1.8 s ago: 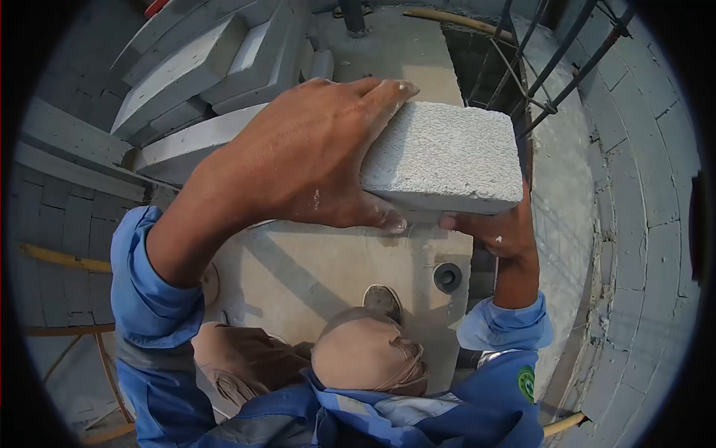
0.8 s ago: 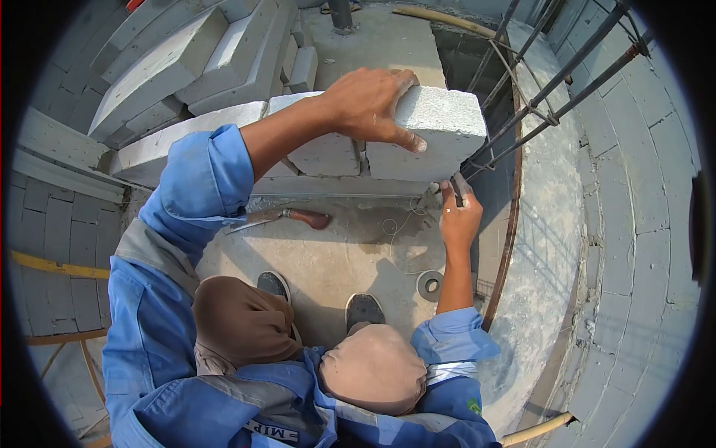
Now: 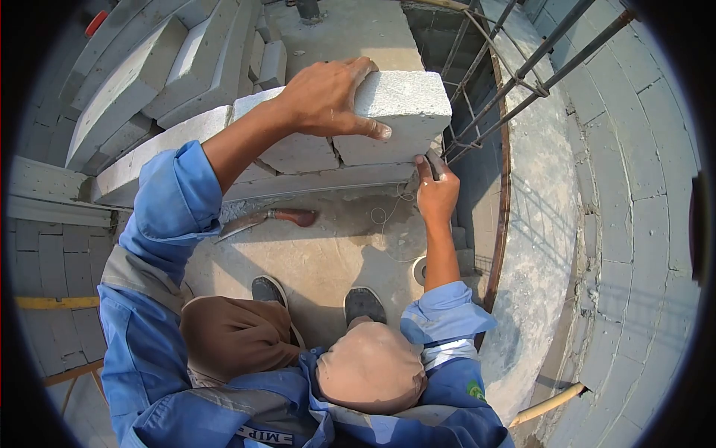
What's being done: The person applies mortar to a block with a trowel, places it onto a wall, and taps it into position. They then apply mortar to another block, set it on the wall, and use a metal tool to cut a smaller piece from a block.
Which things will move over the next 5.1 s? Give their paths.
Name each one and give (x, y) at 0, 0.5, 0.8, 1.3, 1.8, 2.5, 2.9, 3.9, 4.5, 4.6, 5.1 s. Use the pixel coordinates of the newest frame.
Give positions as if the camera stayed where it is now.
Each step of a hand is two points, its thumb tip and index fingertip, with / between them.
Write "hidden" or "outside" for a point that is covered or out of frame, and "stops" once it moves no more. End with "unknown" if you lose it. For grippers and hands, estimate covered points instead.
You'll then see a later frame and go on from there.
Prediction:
large white concrete block: (397, 116) (400, 118) (397, 117) (403, 129) (408, 134) (409, 136) (408, 136) (401, 140) (420, 132) stops
left hand: (380, 143)/(361, 68) (378, 143)/(361, 75) (388, 135)/(359, 77) (428, 99)/(398, 81) (427, 105)/(392, 87) (422, 98)/(391, 90) (420, 98)/(394, 88) (438, 109)/(404, 81) stops
right hand: (418, 156)/(425, 151) (419, 157)/(426, 154) (415, 157)/(422, 155) (414, 159)/(420, 154) (416, 163)/(421, 159) (417, 164)/(422, 160) stops

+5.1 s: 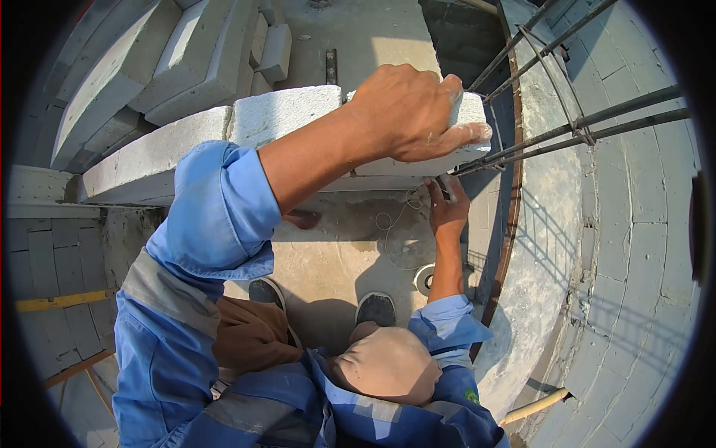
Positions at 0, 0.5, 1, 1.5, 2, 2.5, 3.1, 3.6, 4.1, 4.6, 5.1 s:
large white concrete block: (436, 146) (423, 142) (419, 147) (425, 149) (430, 148) (423, 149) (421, 151) (425, 145) stops
left hand: (477, 136)/(437, 98) (486, 108)/(433, 91) (478, 125)/(426, 103) (472, 124)/(424, 97) (474, 126)/(429, 97) (474, 130)/(431, 92) (474, 130)/(431, 89) (473, 112)/(443, 65) (416, 67)/(383, 31) (473, 118)/(449, 72) (473, 126)/(442, 84)

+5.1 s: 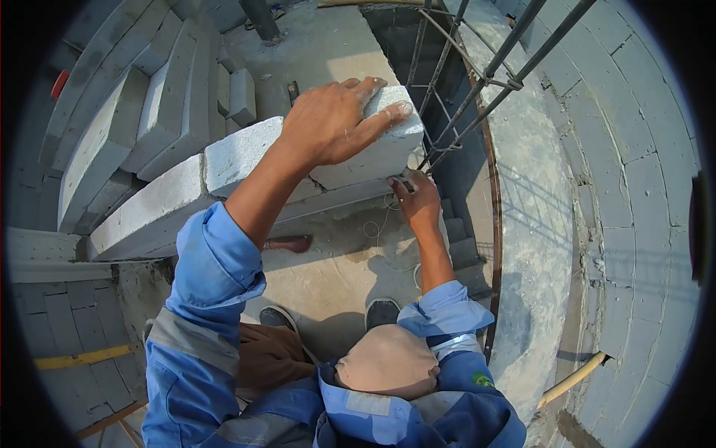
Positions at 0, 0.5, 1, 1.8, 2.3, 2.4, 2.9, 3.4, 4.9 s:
left hand: (401, 114)/(372, 87) (398, 116)/(370, 88) (394, 107)/(367, 79) (384, 65)/(388, 23) (396, 76)/(399, 41) (396, 75)/(400, 38) (394, 78)/(410, 38) (400, 75)/(405, 40) outside
right hand: (390, 181)/(403, 173) (397, 181)/(404, 169) (380, 228)/(392, 216) (397, 236)/(403, 224) (391, 232)/(400, 221) (395, 234)/(404, 223) (392, 236)/(400, 230) (398, 237)/(405, 225) (108, 185)/(96, 151)

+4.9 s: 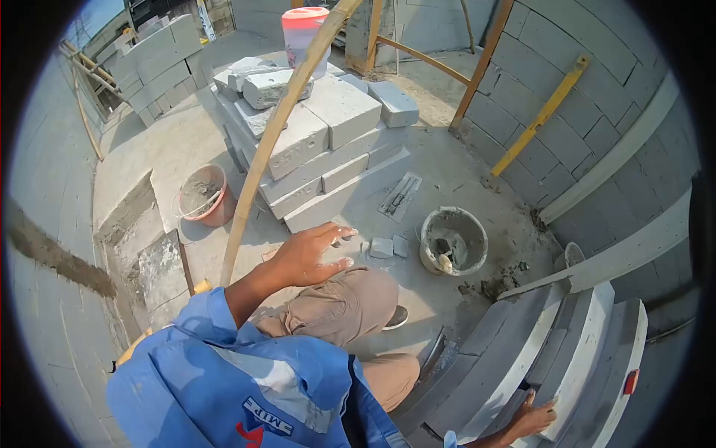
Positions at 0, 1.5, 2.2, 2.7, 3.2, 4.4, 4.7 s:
small white block piece: (272, 87) (267, 68) (267, 82) (327, 159) (391, 249) (371, 253) (371, 252)
machete with reddish-brown handle: (434, 349) (434, 349) (434, 349) (434, 349) (427, 364) (387, 263) (381, 261)
left hand: (346, 266)/(351, 233) (270, 104)/(258, 75) (262, 90)/(250, 74) (457, 117)/(433, 94) (378, 254)/(380, 233) (357, 270)/(366, 246) (355, 270)/(356, 241)
right hand: (533, 395)/(552, 404) (558, 251)/(572, 251) (381, 275)/(394, 273) (447, 339)/(454, 343) (405, 381)/(419, 385) (382, 281)/(383, 285) (379, 282)/(379, 287)

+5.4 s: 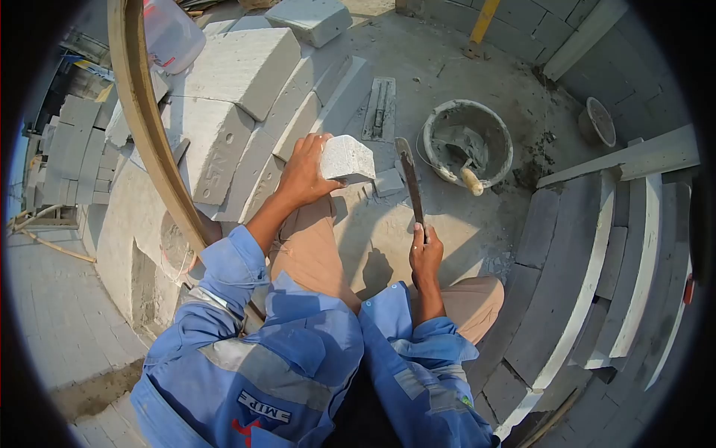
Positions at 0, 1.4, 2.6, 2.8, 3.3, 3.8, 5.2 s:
small white block piece: (347, 160) (373, 176) (377, 180) stops
machete with reddish-brown handle: (413, 190) (401, 172) (390, 178) (393, 173) (396, 175) (396, 164) (399, 193)
left hand: (340, 184)/(329, 136) (372, 195)/(363, 160) (376, 196)/(361, 159) (375, 196)/(361, 160) (376, 196)/(364, 161) (375, 196)/(363, 160) (374, 195)/(386, 155)
right hand: (417, 226)/(416, 230) (401, 207)/(403, 206) (398, 209)/(401, 211) (401, 207)/(403, 210) (403, 206)/(403, 205) (402, 206)/(404, 203) (402, 220)/(405, 226)

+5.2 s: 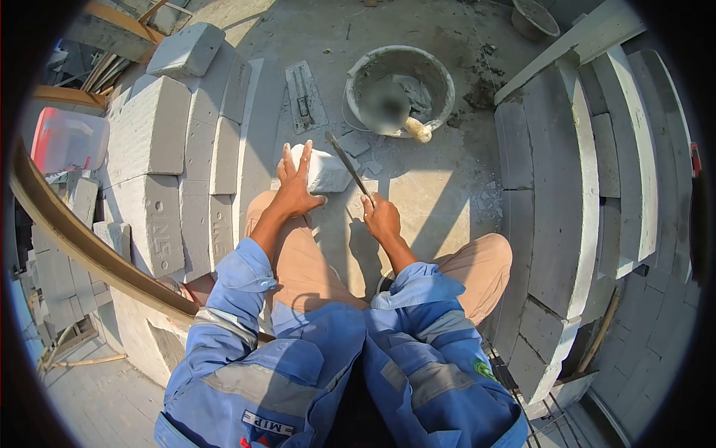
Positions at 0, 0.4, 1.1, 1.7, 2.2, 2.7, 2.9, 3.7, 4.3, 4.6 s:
machete with reddish-brown handle: (351, 171) (358, 170) (345, 163) (323, 161) (326, 163) (325, 159) (338, 166) (330, 158) (338, 156) (337, 157)
left hand: (321, 188)/(313, 144) (316, 179)/(284, 138) (324, 195)/(293, 153) (328, 195)/(305, 164) stops
right hand: (363, 198)/(370, 202) (369, 201)/(375, 206) (363, 198)/(367, 196) (354, 202)/(353, 193) (355, 203)/(356, 195) (353, 204)/(355, 196) (362, 201)/(366, 198) (355, 196)/(360, 194) (358, 189)/(363, 191) (357, 186)/(364, 188)

